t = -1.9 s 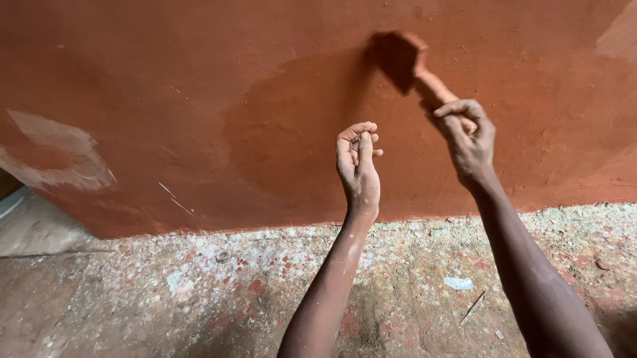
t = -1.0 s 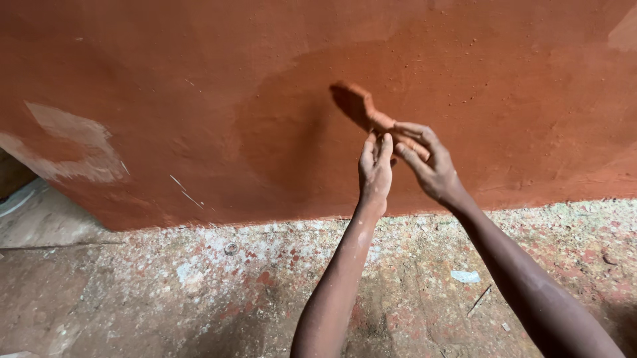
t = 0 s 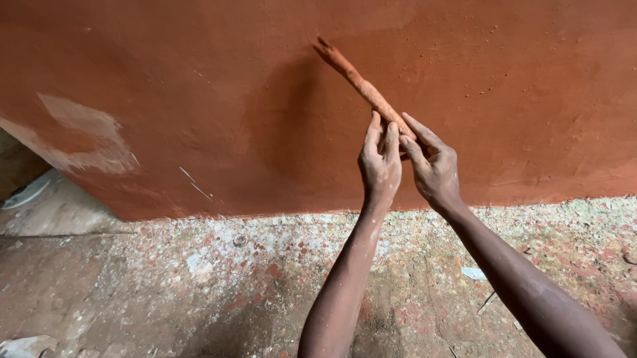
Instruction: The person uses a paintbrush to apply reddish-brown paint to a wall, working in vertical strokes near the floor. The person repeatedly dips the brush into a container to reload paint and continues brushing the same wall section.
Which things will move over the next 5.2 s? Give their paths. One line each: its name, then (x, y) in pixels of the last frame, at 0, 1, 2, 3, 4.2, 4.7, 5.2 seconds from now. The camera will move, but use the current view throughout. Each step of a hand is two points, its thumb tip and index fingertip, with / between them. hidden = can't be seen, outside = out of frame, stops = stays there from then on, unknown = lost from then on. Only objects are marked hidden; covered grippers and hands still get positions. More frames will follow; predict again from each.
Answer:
paint-covered orange paintbrush: (362, 86) (392, 67) (269, 120) (285, 140) (353, 106) (411, 137) (456, 155)
left hand: (393, 128)/(378, 110) (397, 125)/(379, 100) (280, 156)/(271, 149) (298, 167)/(311, 167) (366, 148)/(366, 153) (425, 199)/(421, 198) (395, 211)/(389, 210)
right hand: (405, 139)/(405, 116) (392, 153)/(395, 115) (376, 176)/(367, 153) (365, 176)/(358, 159) (393, 159)/(389, 153) (409, 166)/(408, 173) (435, 178)/(438, 177)

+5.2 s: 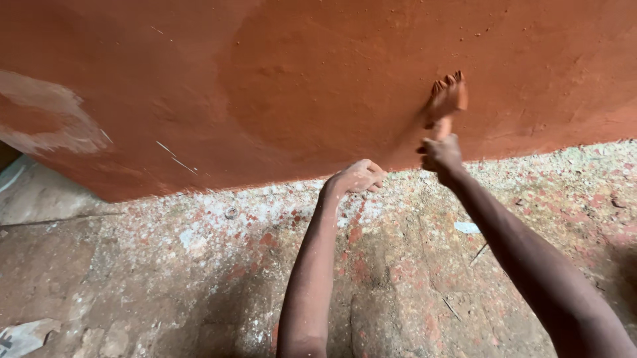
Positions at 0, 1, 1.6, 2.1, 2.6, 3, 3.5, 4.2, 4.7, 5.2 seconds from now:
paint-covered orange paintbrush: (445, 113) (464, 133) (471, 150) (445, 159) (396, 171) (389, 163) (344, 168) (345, 174) (391, 175) (307, 166)
left hand: (385, 176)/(379, 176) (380, 188)/(374, 195) (378, 188)/(372, 197) (374, 195)/(370, 201) (371, 200)/(369, 207) (323, 180)/(324, 185) (305, 177)/(303, 181) (293, 177)/(295, 181) (302, 181)/(304, 186) (306, 185)/(310, 189)
right hand: (424, 139)/(427, 138) (471, 147)/(466, 148) (447, 162)/(450, 158) (430, 176)/(428, 175) (405, 190)/(412, 185) (394, 201)/(404, 194) (363, 204)/(367, 205) (356, 201)/(363, 203) (368, 195)/(374, 197) (302, 216)/(313, 192)

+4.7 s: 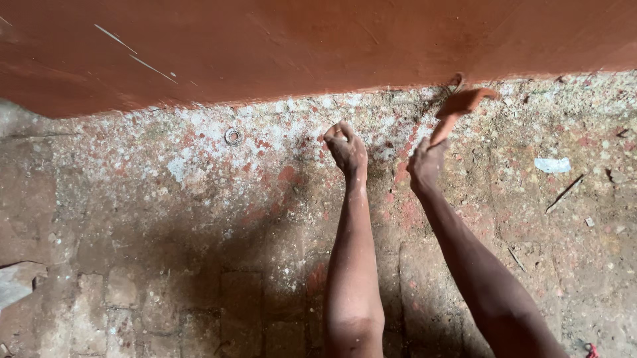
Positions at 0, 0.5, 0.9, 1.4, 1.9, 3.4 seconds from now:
paint-covered orange paintbrush: (454, 112) (346, 103) (318, 87) (266, 97) (236, 101) (403, 93)
left hand: (344, 123)/(342, 128) (348, 129)/(348, 131) (341, 117)/(326, 104) (308, 124)/(306, 120) (284, 123)/(274, 108) (386, 112)/(382, 101)
right hand: (423, 138)/(426, 139) (358, 174)/(363, 139) (379, 170)/(380, 153) (376, 166)/(372, 152) (389, 173)/(385, 160) (436, 169)/(437, 152)

